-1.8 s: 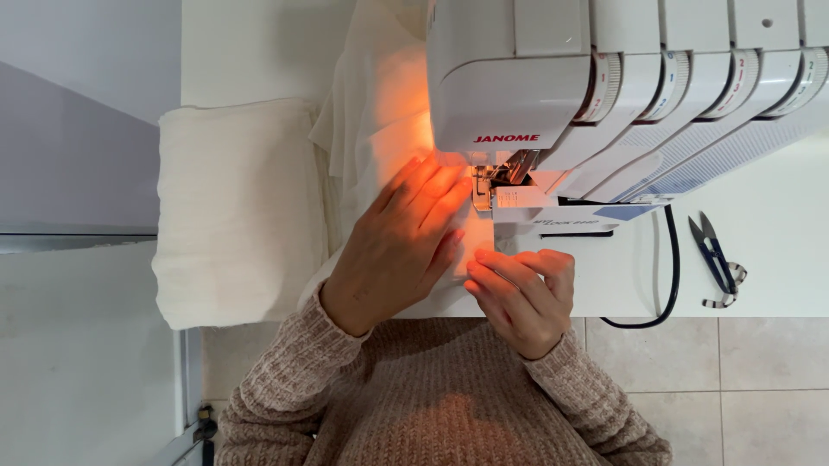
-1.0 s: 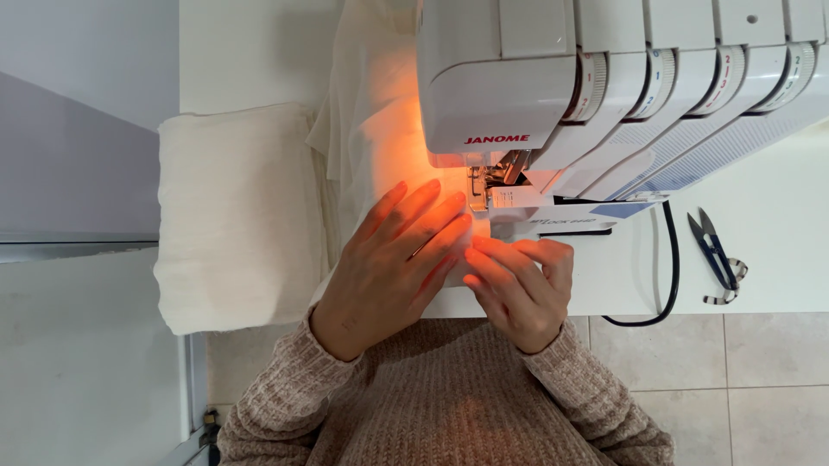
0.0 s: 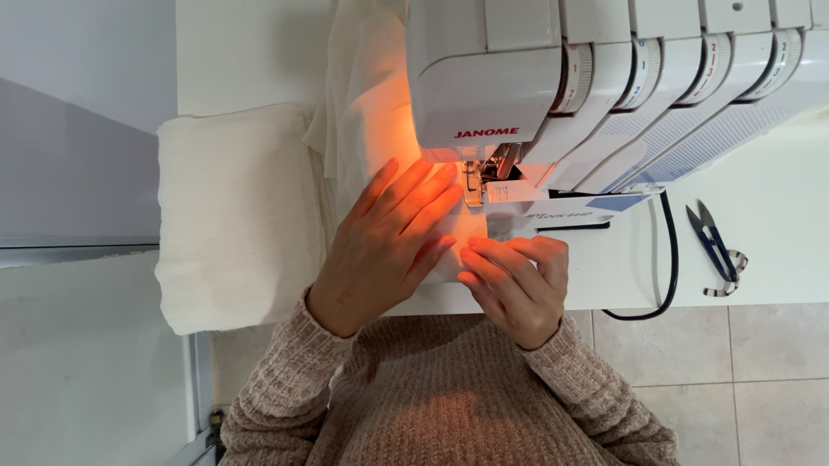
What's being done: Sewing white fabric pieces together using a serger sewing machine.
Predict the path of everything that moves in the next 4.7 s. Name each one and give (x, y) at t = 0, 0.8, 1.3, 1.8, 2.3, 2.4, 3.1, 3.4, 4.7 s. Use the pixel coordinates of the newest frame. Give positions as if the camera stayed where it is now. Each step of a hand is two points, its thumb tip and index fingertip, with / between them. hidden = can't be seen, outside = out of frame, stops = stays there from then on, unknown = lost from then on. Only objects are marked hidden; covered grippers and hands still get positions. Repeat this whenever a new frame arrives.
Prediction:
white fabric piece: (383, 145) (380, 144) (379, 139) (379, 142) (379, 149) (381, 146) (376, 133) stops
left hand: (446, 242)/(457, 189) (442, 241)/(460, 199) (439, 226)/(458, 182) (434, 232)/(457, 189) (444, 249)/(459, 210) (443, 241)/(459, 201) (443, 218)/(459, 177) (442, 214)/(460, 174) (464, 255)/(467, 222)
right hand: (459, 266)/(466, 255) (460, 276)/(467, 264) (462, 279)/(464, 264) (460, 275)/(463, 257) (461, 275)/(465, 258) (463, 277)/(467, 260) (462, 270)/(466, 252) (460, 269)/(467, 248) (471, 272)/(469, 236)

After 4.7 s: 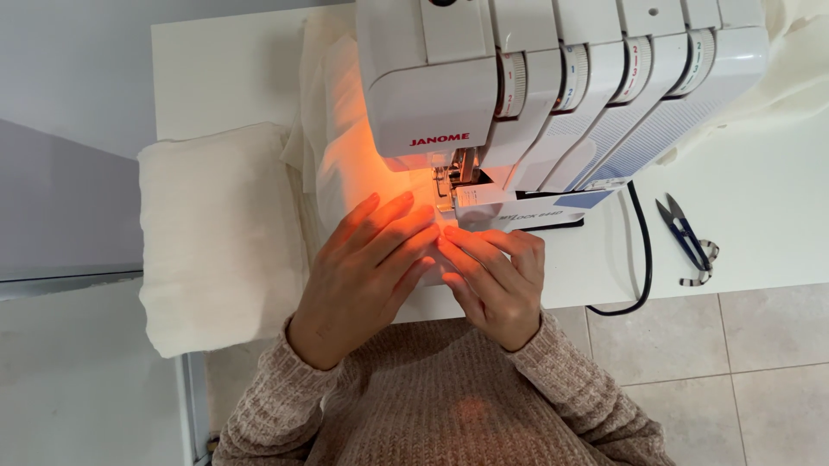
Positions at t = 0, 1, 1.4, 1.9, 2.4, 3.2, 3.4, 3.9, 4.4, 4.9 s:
white fabric piece: (352, 145) (354, 138) (352, 137) (352, 135) (346, 127) (348, 120) (352, 143) stops
left hand: (434, 260)/(436, 228) (427, 251)/(432, 209) (430, 249)/(432, 206) (431, 239)/(430, 194) (424, 224)/(428, 179) (404, 234)/(401, 202) (382, 328)/(383, 331) (292, 327)/(285, 315) (274, 325)/(274, 315) (218, 297)/(218, 311)
right hand: (441, 275)/(440, 241) (444, 256)/(449, 231) (469, 262)/(477, 242) (506, 263)/(503, 275) (496, 257)/(501, 278) (498, 257)/(505, 282) (490, 261)/(507, 298) (499, 250)/(505, 291) (501, 241)/(511, 286) (481, 295)/(484, 317)

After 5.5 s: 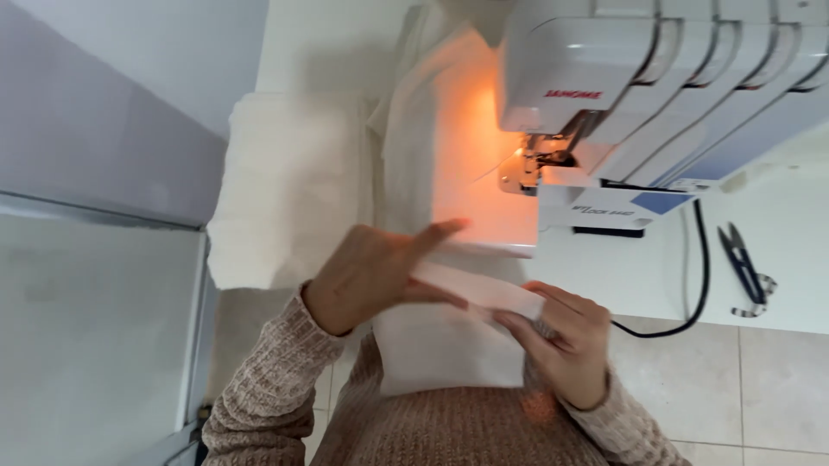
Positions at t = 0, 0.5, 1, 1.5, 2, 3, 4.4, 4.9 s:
white fabric piece: (456, 324) (451, 253) (469, 254) (471, 256) (474, 248) (475, 245) (472, 235) (472, 230)
left hand: (457, 300)/(454, 224) (442, 226)/(437, 171) (517, 251)/(532, 222) (510, 248)/(525, 210) (510, 250)/(524, 198) (510, 244)/(526, 191) (512, 220)/(530, 167) (507, 211)/(530, 165)
right hand: (495, 320)/(502, 302) (521, 226)/(537, 232) (557, 197)/(572, 202) (544, 185)/(566, 196) (551, 193)/(563, 199) (513, 271)/(516, 248) (510, 262)/(516, 238) (505, 262)/(510, 239)

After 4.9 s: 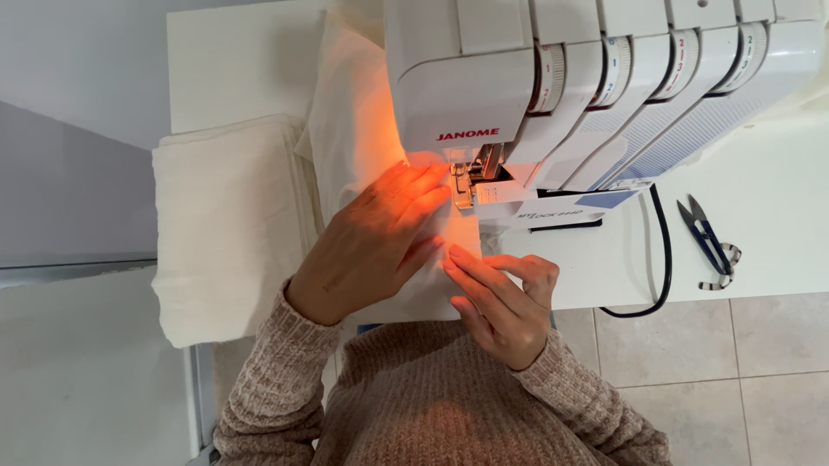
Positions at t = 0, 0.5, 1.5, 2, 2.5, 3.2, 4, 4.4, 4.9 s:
white fabric piece: (412, 256) (403, 241) (395, 220) (391, 206) (392, 192) (385, 180) (378, 169) (381, 167) (379, 161)
left hand: (436, 241)/(447, 191) (425, 264)/(436, 229) (422, 244)/(443, 214) (423, 232)/(443, 199) (432, 247)/(442, 219) (434, 244)/(443, 211) (427, 230)/(440, 186) (440, 249)/(446, 212) (431, 239)/(444, 197)
right hand: (446, 291)/(446, 266) (455, 305)/(448, 288) (451, 294)/(444, 275) (449, 279)/(444, 264) (449, 268)/(445, 251) (450, 277)/(445, 264) (452, 265)/(448, 252) (448, 264)/(449, 247) (456, 286)/(451, 273)

